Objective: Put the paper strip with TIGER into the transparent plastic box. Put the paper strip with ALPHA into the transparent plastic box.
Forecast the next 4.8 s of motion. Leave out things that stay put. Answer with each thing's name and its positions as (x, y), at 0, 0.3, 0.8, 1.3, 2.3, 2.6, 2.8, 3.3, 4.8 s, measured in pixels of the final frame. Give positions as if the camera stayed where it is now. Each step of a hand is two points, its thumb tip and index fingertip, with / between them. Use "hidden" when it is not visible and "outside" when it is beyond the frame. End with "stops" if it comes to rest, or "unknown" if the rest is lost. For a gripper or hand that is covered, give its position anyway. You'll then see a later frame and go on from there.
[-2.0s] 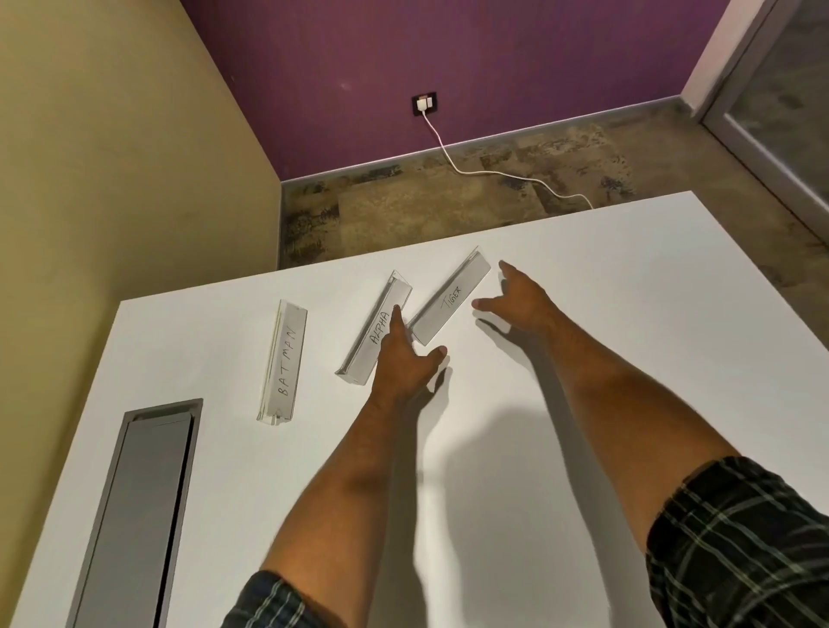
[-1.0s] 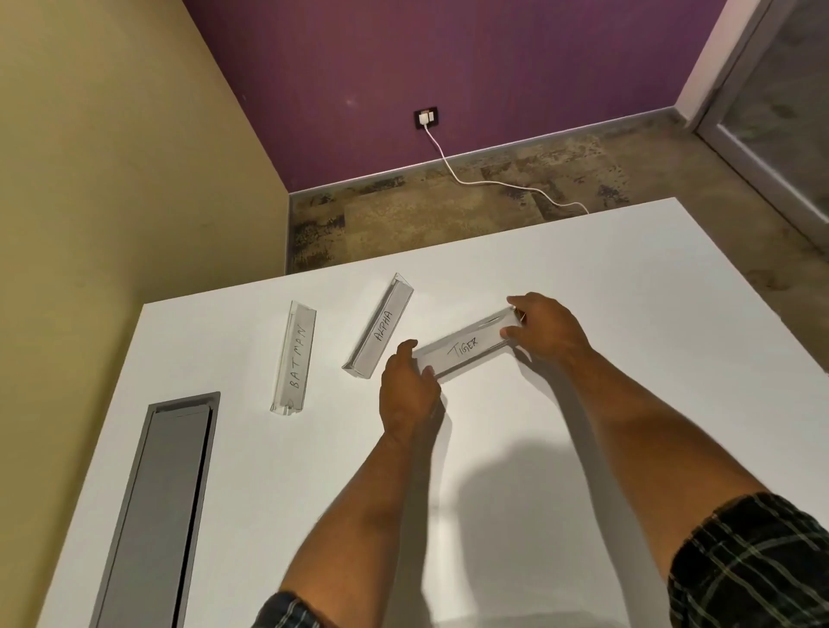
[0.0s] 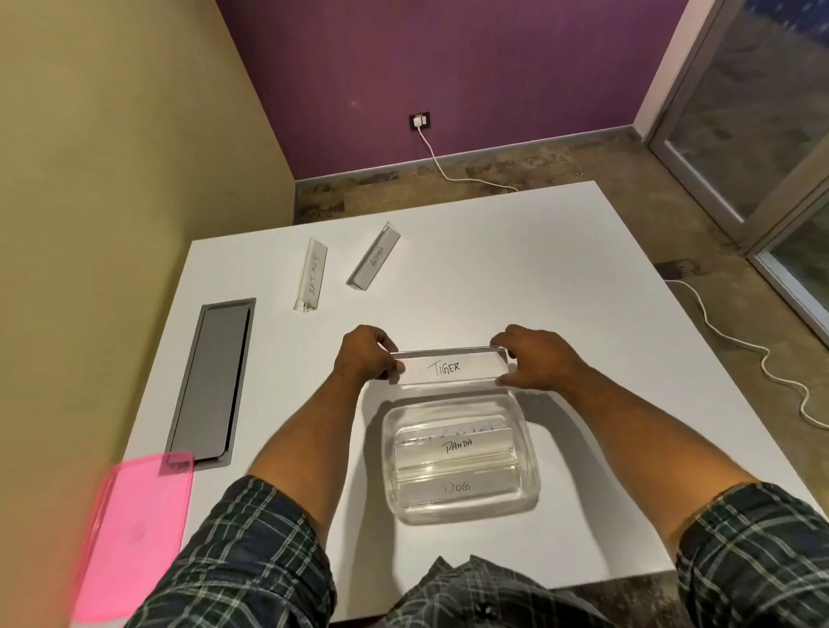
TIGER name strip in clear holder: (448, 366) (449, 389) (453, 420) (456, 438) stops
ALPHA name strip in clear holder: (374, 256) (374, 256) (374, 256) (374, 256) (374, 256) (374, 256) (374, 256) (374, 256) (386, 284)
left hand: (394, 376)/(390, 362) (388, 380)/(389, 372) (396, 426)/(388, 414) (404, 439)/(397, 431) (419, 433)/(410, 426) (408, 366)/(394, 367) (389, 329)/(379, 331) (372, 288)/(354, 275) (354, 300)/(339, 281)
right hand: (499, 384)/(495, 350) (501, 412)/(505, 378) (510, 433)/(509, 400) (503, 443)/(501, 414) (476, 423)/(478, 414) (446, 350)/(447, 350) (435, 331)/(430, 318) (413, 281)/(414, 248) (418, 267)/(413, 255)

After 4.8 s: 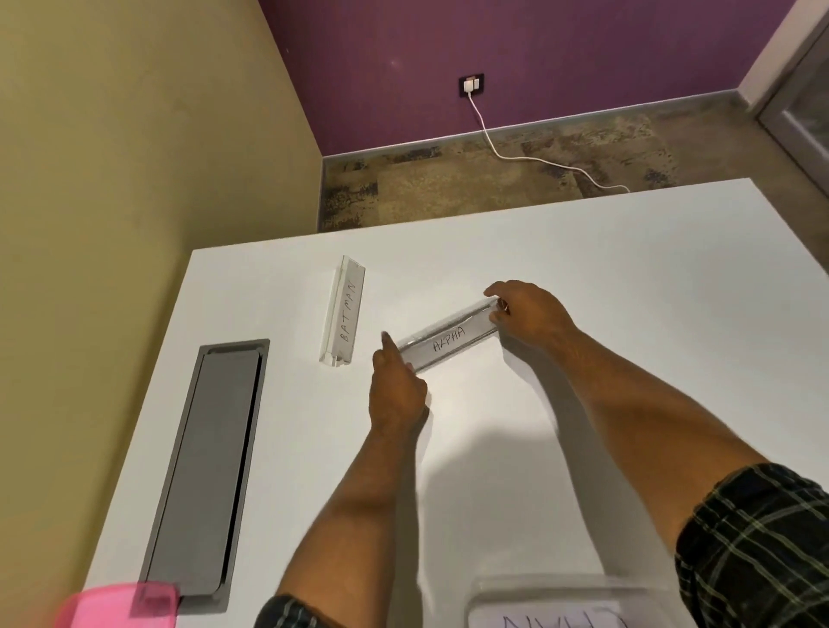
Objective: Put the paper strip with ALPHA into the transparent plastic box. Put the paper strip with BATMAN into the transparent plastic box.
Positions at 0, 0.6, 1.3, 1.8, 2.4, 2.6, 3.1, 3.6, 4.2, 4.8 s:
ALPHA name strip in clear holder: (448, 337) (496, 394) (553, 509) outside outside outside outside outside outside outside
left hand: (405, 369)/(384, 335) (428, 421)/(424, 391) (481, 563)/(460, 527) outside outside outside outside outside (384, 441)/(372, 430) (350, 374)/(331, 368)
right hand: (498, 316)/(489, 295) (559, 398)/(551, 363) (647, 568)/(661, 500) outside outside outside outside outside (495, 476)/(486, 417) (399, 364)/(391, 316)

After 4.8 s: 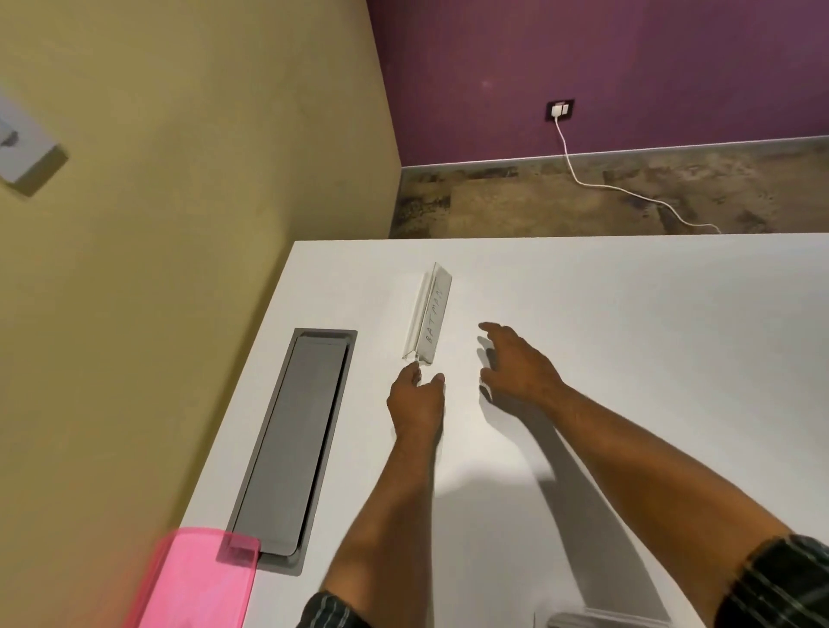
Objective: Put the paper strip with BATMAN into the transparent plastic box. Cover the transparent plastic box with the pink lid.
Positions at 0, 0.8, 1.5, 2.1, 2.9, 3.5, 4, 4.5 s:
BATMAN name strip in clear holder: (430, 313) (440, 309) (497, 380) (598, 526) outside outside outside outside
left hand: (439, 377)/(418, 367) (422, 347)/(428, 347) (438, 406)/(443, 409) (531, 558)/(502, 554) outside outside outside outside/(305, 622)
right hand: (487, 375)/(483, 327) (458, 331)/(460, 289) (558, 399)/(564, 342) (711, 611)/(710, 524) outside outside outside outside/(431, 583)

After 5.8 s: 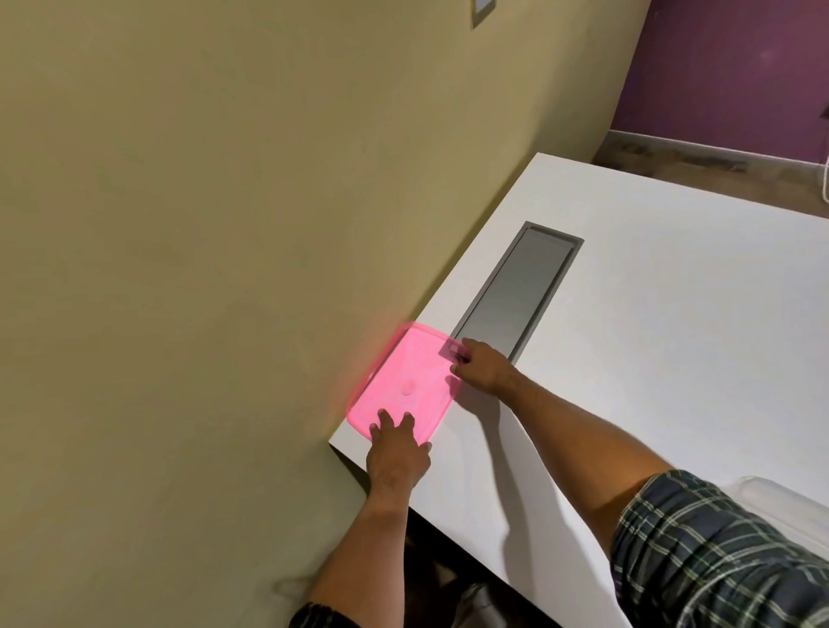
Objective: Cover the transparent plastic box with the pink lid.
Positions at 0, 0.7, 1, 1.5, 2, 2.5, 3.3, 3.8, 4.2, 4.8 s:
pink plastic lid: (407, 386) (412, 384) (416, 381) (523, 337) (715, 361) (782, 363) outside outside outside outside
left hand: (424, 442)/(406, 414) (426, 446)/(414, 427) (431, 451)/(419, 422) (541, 393)/(523, 390) (693, 257)/(670, 297) (720, 345)/(719, 337) (737, 502)/(727, 504) (752, 496)/(723, 500) (747, 485)/(751, 469) (742, 577)/(754, 439)
right hand: (454, 368)/(460, 362) (471, 363)/(475, 362) (476, 344)/(480, 351) (600, 315)/(592, 312) (782, 318)/(767, 306) outside outside outside outside outside

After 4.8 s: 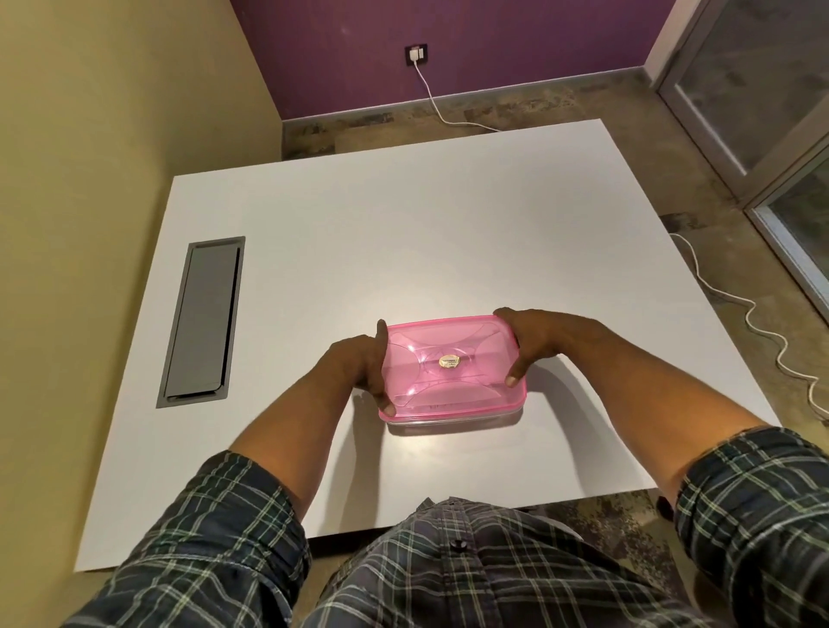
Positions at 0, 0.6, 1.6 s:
left hand: (391, 412)/(377, 321) (390, 412)/(375, 318) (388, 418)/(372, 339)
right hand: (512, 389)/(496, 332) (514, 412)/(498, 305) (498, 325)/(501, 340)

